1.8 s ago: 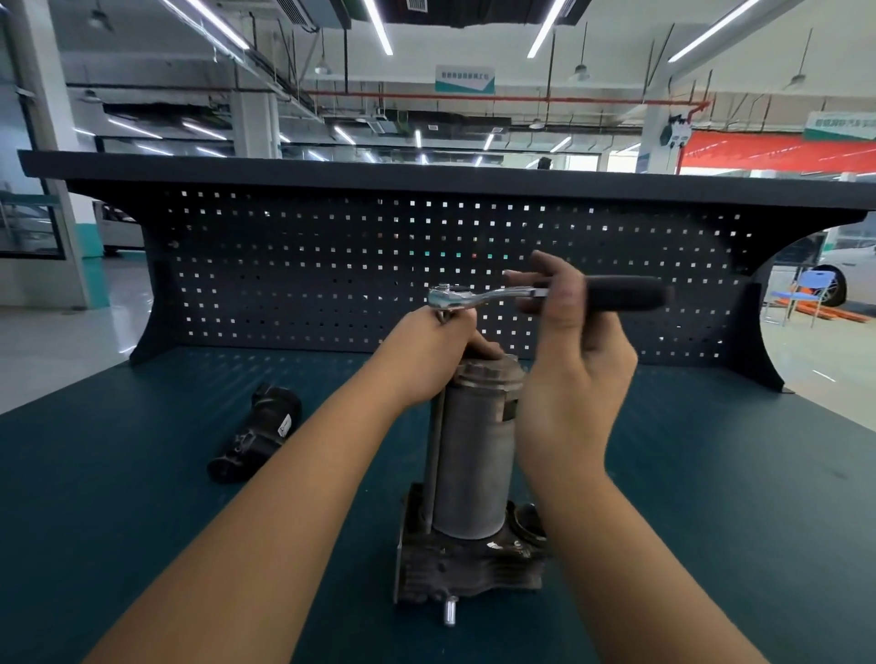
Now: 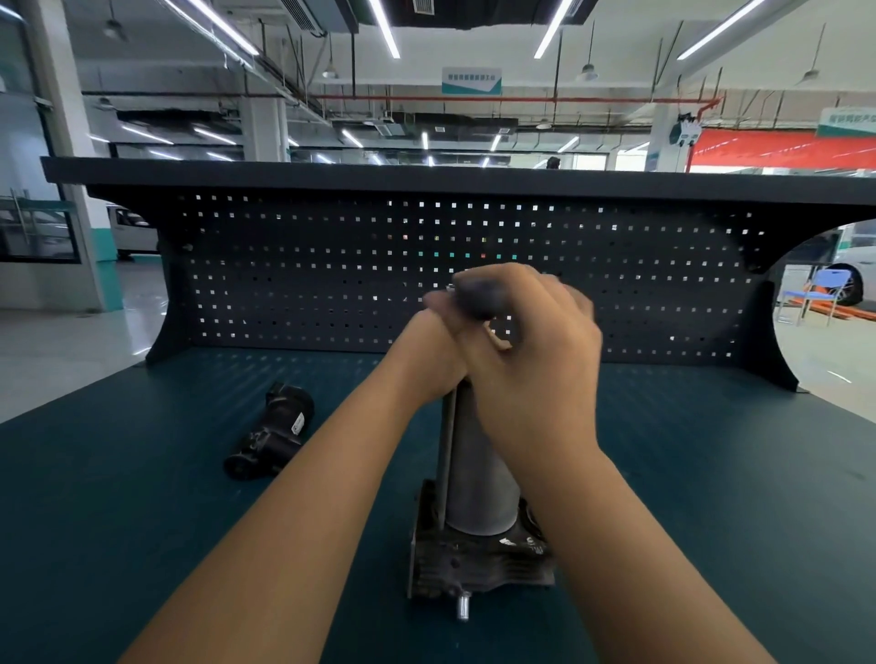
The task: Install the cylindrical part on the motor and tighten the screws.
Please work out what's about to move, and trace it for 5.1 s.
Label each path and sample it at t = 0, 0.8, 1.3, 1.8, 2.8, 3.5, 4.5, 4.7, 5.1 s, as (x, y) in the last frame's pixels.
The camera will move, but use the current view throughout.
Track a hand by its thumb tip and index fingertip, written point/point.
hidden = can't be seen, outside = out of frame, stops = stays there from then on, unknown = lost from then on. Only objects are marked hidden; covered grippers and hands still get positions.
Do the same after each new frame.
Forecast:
ratchet wrench with black handle: (478, 297) (518, 285) (526, 307) (511, 278) (561, 293) (451, 307) (523, 295) (551, 292) (481, 312)
left hand: (474, 339)/(492, 320) (481, 314)/(519, 349) (486, 327)/(503, 360) (476, 310)/(495, 347) (491, 310)/(510, 345) (458, 335)/(493, 341) (459, 311)/(473, 344) (456, 310)/(476, 346) (461, 327)/(485, 325)
right hand: (443, 304)/(451, 293) (538, 269)/(520, 279) (505, 304)/(532, 273) (489, 276)/(507, 258) (605, 296)/(627, 283) (444, 297)/(435, 263) (572, 294)/(565, 270) (598, 288)/(607, 269) (443, 313)/(453, 280)

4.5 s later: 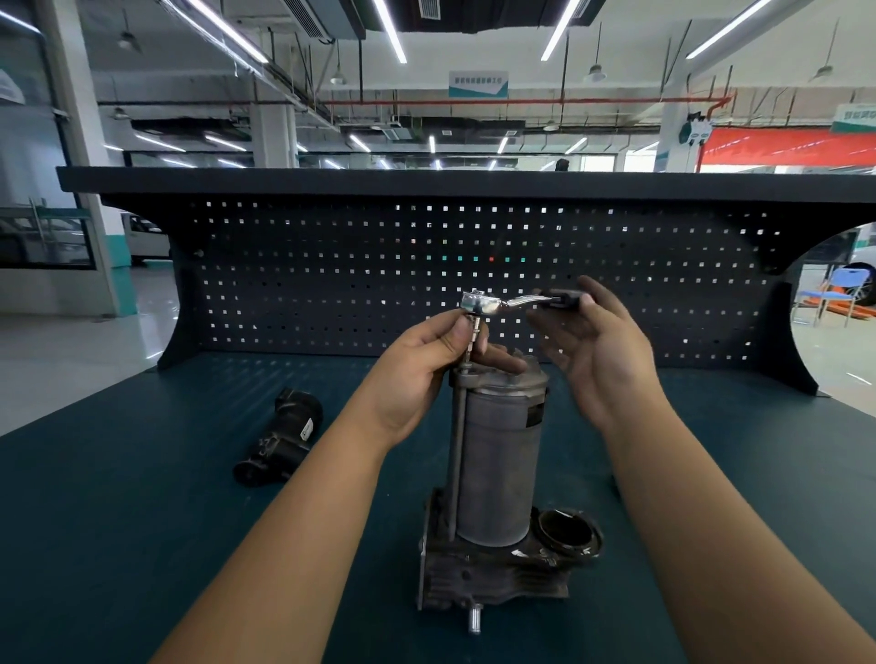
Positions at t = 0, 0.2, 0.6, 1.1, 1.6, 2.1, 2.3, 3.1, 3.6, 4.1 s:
ratchet wrench with black handle: (534, 300) (562, 297) (493, 320) (541, 266) (561, 294) (439, 307) (548, 273) (499, 288) (551, 303) (569, 286)
left hand: (469, 317)/(484, 351) (466, 316)/(486, 353) (471, 333)/(496, 332) (473, 316)/(487, 343) (473, 315)/(500, 341) (420, 338)/(436, 313) (475, 318)/(487, 357) (476, 336)/(489, 360) (484, 320)/(498, 346) (473, 321)/(486, 351)
right hand: (584, 298)/(577, 274) (612, 293)/(620, 273) (453, 321)/(464, 288) (533, 257)/(603, 192) (639, 285)/(637, 262) (388, 297)/(378, 262) (627, 247)/(624, 197) (510, 277)/(502, 226) (587, 296)/(611, 228) (659, 269)/(683, 217)

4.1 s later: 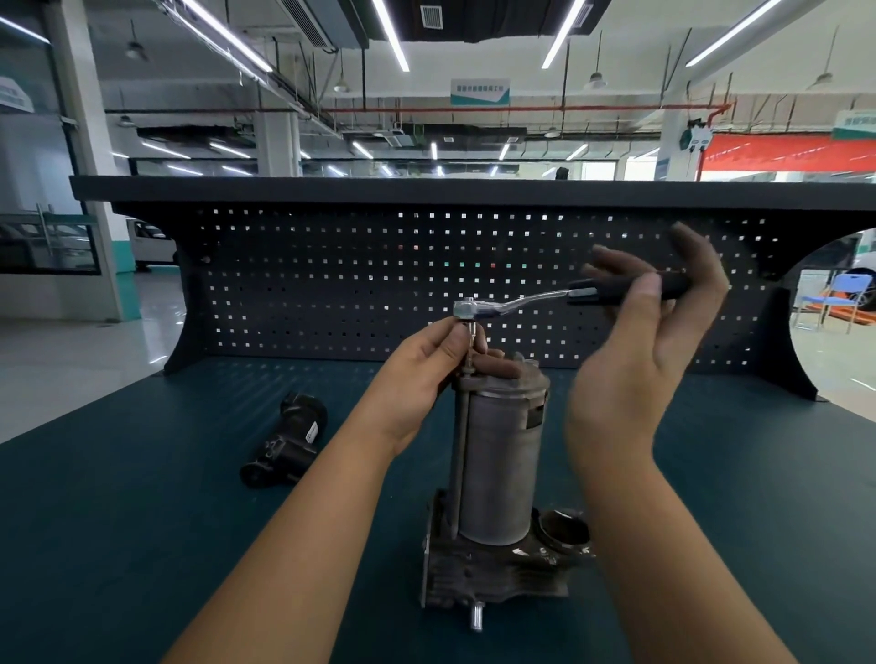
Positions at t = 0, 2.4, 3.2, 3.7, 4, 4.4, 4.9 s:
right hand: (651, 277)/(673, 228) (637, 295)/(632, 275) unknown

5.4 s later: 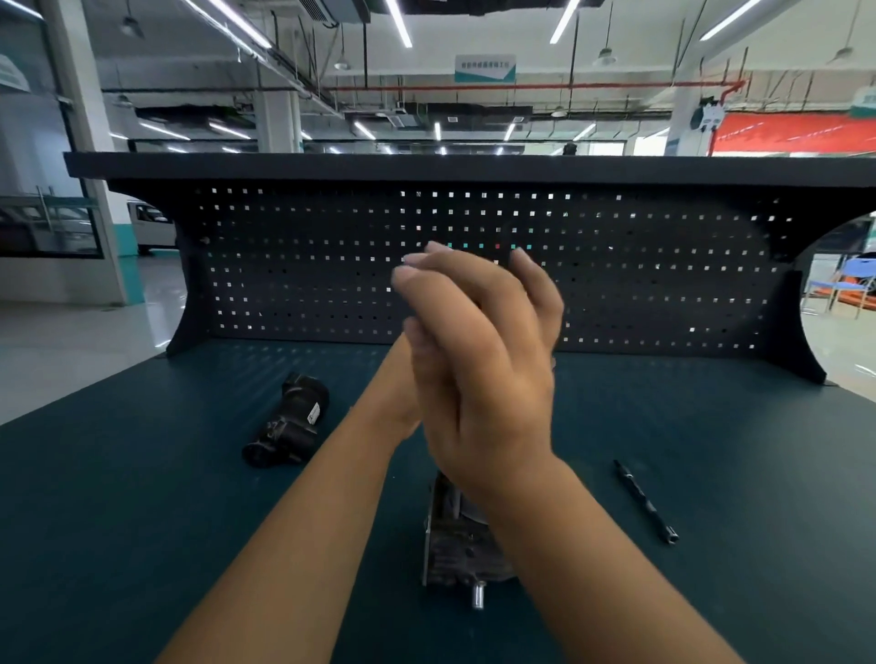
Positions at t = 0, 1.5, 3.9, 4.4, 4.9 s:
ratchet wrench with black handle: hidden (575, 262) (440, 346) (559, 275) (512, 296)
left hand: (465, 326)/(486, 327) (482, 301)/(490, 344) unknown
right hand: (442, 298)/(414, 266) (660, 226)/(659, 204) (382, 322)/(409, 318) (627, 231)/(594, 246) (459, 282)/(468, 282)

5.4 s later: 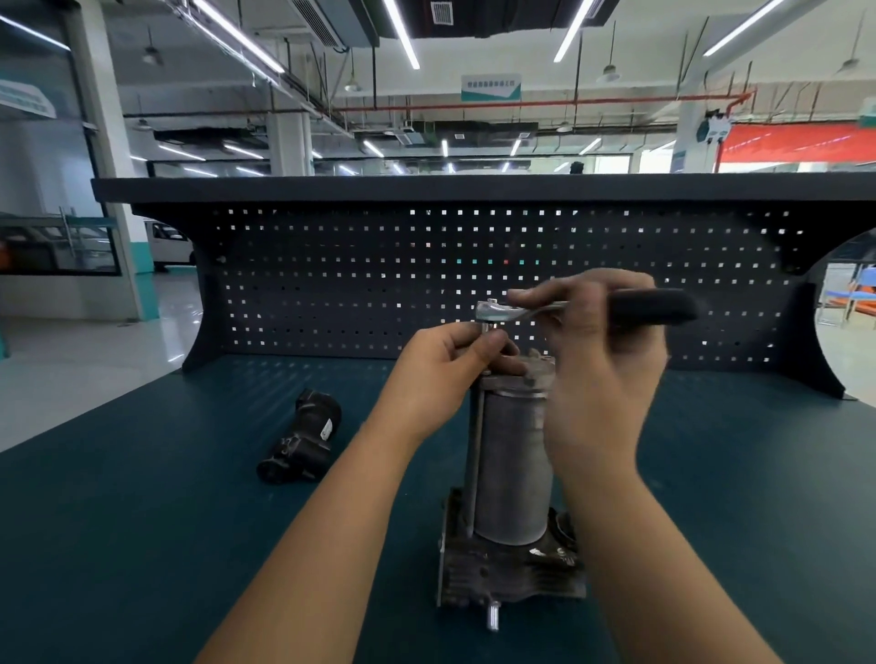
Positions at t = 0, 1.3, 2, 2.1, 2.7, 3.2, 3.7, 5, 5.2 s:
ratchet wrench with black handle: (568, 307) (578, 308) (572, 300) (562, 300) (586, 294) (492, 338) (566, 300) (583, 299) (576, 309)
left hand: (498, 328)/(514, 351) (499, 321)/(513, 351) (492, 325)/(507, 353) (493, 326)/(508, 354) (494, 325)/(504, 356) (471, 343)/(486, 362) (494, 327)/(511, 351) stops
right hand: (571, 274)/(566, 291) (638, 285)/(580, 289) (623, 269)/(567, 283) (614, 269)/(561, 283) (624, 253)/(573, 273) (445, 343)/(457, 318) (571, 268)/(567, 280) (595, 274)/(580, 269) (601, 288)/(585, 282)

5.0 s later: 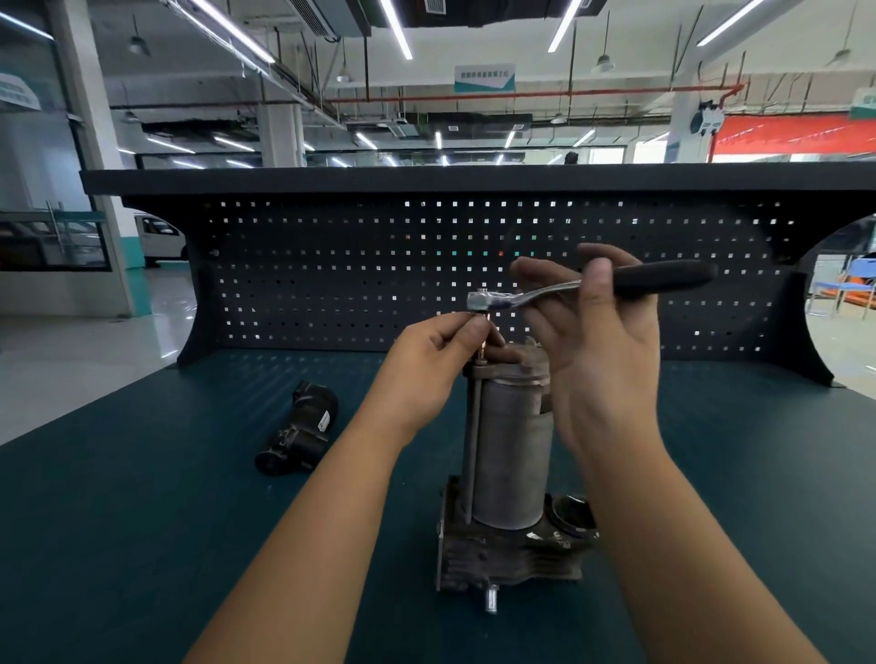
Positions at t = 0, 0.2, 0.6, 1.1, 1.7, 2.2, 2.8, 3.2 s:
ratchet wrench with black handle: (578, 285) (572, 296) (522, 296) (537, 319) (573, 286) (559, 287) (525, 320) (579, 295)
right hand: (590, 260)/(575, 255) (596, 275)/(580, 269) (476, 299)/(491, 283) (482, 307)/(513, 299) (577, 261)/(578, 267) (524, 268)/(555, 282) (481, 311)/(494, 299) (582, 275)/(574, 279)

